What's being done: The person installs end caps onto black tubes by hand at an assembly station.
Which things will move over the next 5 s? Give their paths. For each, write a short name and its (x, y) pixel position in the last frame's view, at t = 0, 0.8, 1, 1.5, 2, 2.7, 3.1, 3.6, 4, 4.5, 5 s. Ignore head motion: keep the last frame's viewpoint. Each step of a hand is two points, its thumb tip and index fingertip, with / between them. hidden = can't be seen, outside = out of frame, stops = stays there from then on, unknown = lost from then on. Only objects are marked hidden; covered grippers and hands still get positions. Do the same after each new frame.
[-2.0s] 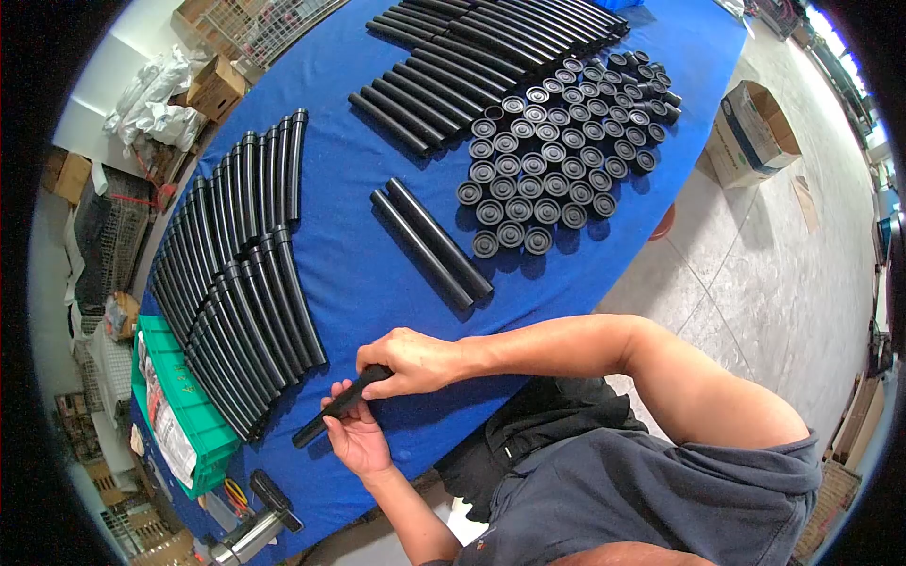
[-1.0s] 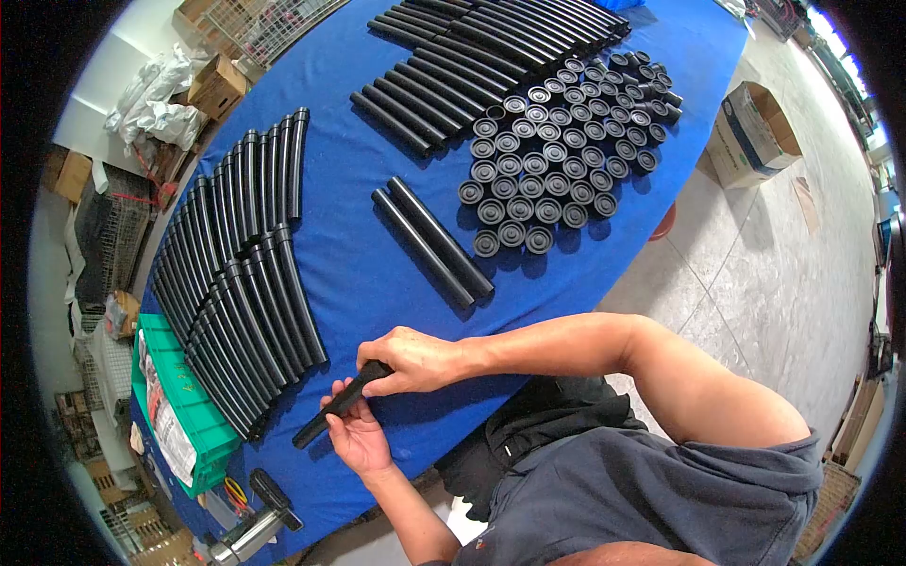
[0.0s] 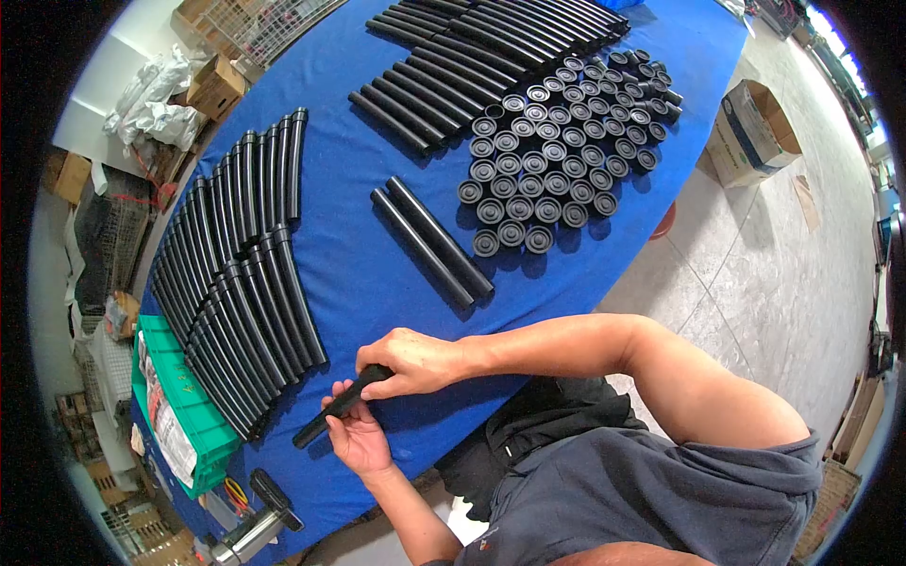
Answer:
black tube with end cap: (343, 403) (340, 404) (335, 406) (333, 408) (334, 408) (242, 377) (192, 208) (203, 203) (269, 173) stops
left hand: (325, 421)/(326, 398) (325, 421)/(327, 399) (326, 420)/(325, 397) (331, 419)/(326, 400) (311, 441)/(317, 417) (270, 373)/(269, 364) (212, 212)/(198, 215) (214, 217)/(205, 217) (221, 208)/(197, 212) (350, 236)/(335, 222) (503, 259)/(482, 246)
right hand: (374, 396)/(366, 371) (363, 395)/(360, 369) (372, 397)/(359, 370) (359, 383)/(373, 373) (367, 369)/(365, 357) (360, 355)/(339, 323) (367, 363)/(343, 344) (362, 366)/(344, 358) (363, 372)/(354, 372) (392, 397)/(388, 399) (390, 378)/(402, 380)

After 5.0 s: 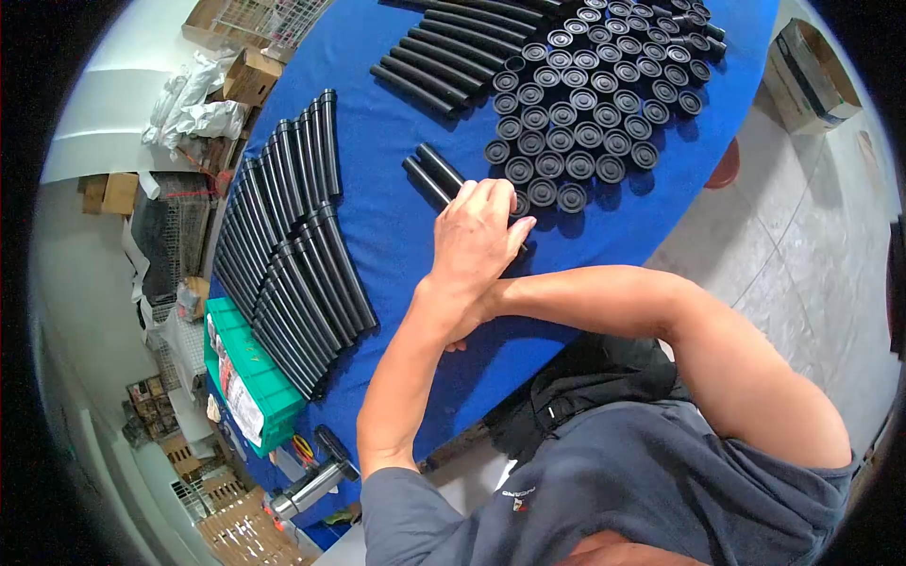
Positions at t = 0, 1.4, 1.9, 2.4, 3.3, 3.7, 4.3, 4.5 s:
black tube: (430, 190) (430, 190) (440, 230) (383, 355) (410, 362) (411, 363) (392, 368) (395, 364)
round black end cap: (518, 204) (391, 252) stops
left hand: (531, 222)/(507, 210) (444, 245)/(455, 217) (463, 231)/(452, 222) (379, 359)/(373, 348) (422, 381)/(407, 365) (424, 382)/(402, 362) (406, 382)/(417, 377) (409, 374)/(384, 377)
right hand: (425, 343)/(436, 344) (481, 399)/(482, 392) (478, 400)/(477, 393) (437, 378)/(432, 365) (426, 374)/(400, 369) (430, 374)/(398, 359) (420, 357)/(403, 350) (421, 352)/(406, 344)

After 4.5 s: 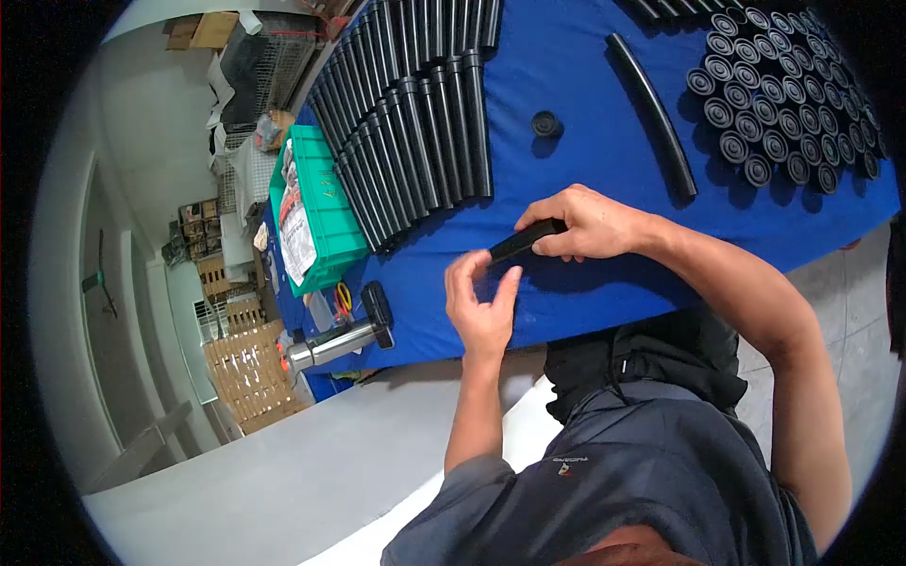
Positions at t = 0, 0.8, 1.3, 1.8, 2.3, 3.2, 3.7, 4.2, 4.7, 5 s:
black tube: (510, 248) (520, 259) (519, 258) (520, 250) (511, 252) (458, 263) (474, 246) (472, 247) (476, 237) (491, 238)
round black end cap: (546, 125) (546, 125) (546, 125) (546, 125) (546, 125) (538, 163) (542, 201) (541, 207) (547, 195) (558, 206)
left hand: (516, 265)/(486, 257) (517, 280)/(509, 254) (521, 278)/(511, 256) (515, 269)/(507, 248) (520, 266)/(549, 258) (501, 246)/(490, 220) (507, 234)/(498, 209) (509, 232)/(502, 212) (471, 243)/(468, 211) (475, 252)/(472, 231)
right hand: (543, 246)/(526, 231) (547, 271)/(512, 258) (546, 269)/(515, 255) (544, 261)/(518, 247) (530, 254)/(538, 230) (548, 181)/(529, 157) (541, 219)/(530, 195) (542, 223)/(531, 200) (546, 215)/(537, 189) (540, 229)/(533, 207)

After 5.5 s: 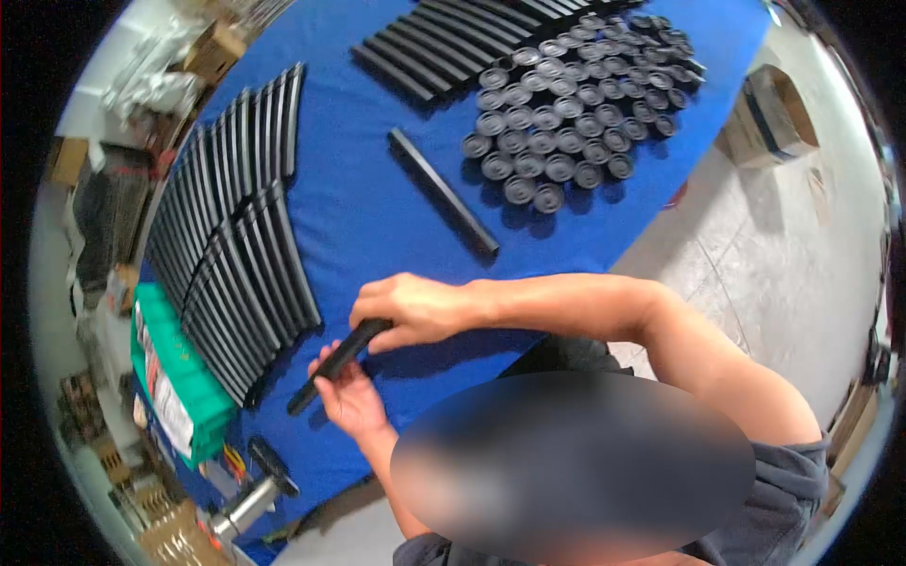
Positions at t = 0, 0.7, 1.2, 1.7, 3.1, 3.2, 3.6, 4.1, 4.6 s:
round black end cap: (379, 324) (381, 336) (383, 335) (383, 334) (381, 342) (384, 343) (383, 341) (383, 335) (384, 344)
left hand: (314, 385)/(314, 363) (318, 387)/(316, 370) (319, 386)/(316, 369) (320, 388)/(313, 368) (333, 379)/(322, 363) (332, 379)/(321, 364) (326, 381)/(318, 365) stops
right hand: (380, 348)/(361, 325) (384, 360)/(369, 339) (384, 364)/(369, 343) (382, 361)/(365, 338) (375, 358)/(363, 337) (376, 367)/(362, 341) (380, 363)/(360, 339) (381, 363)/(363, 333) (387, 365)/(371, 340)

